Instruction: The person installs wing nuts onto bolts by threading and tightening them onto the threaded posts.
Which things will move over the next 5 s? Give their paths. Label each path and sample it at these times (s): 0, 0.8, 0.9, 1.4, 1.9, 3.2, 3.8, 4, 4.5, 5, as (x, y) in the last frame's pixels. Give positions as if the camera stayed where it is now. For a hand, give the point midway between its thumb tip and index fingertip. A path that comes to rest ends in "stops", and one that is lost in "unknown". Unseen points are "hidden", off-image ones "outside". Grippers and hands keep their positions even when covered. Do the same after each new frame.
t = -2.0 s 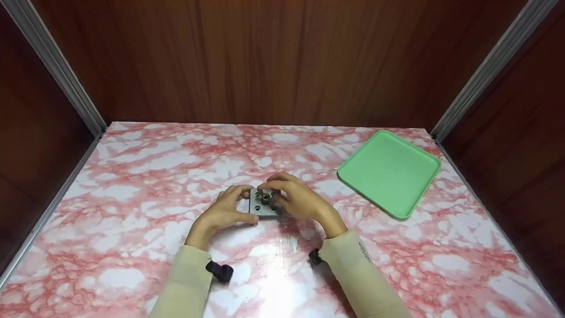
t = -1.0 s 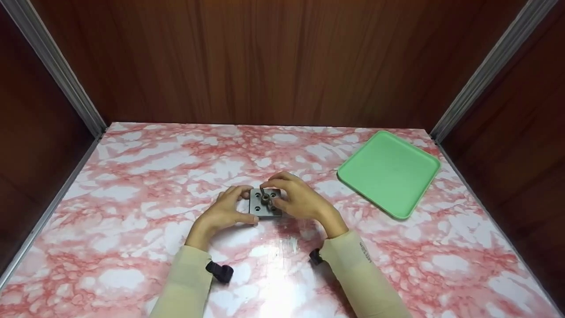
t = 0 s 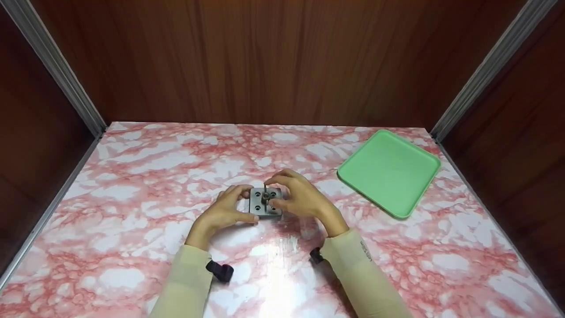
right hand: (271, 191) (269, 191) (269, 190) (270, 192) (272, 191) (279, 181) (274, 185) (274, 187) stops

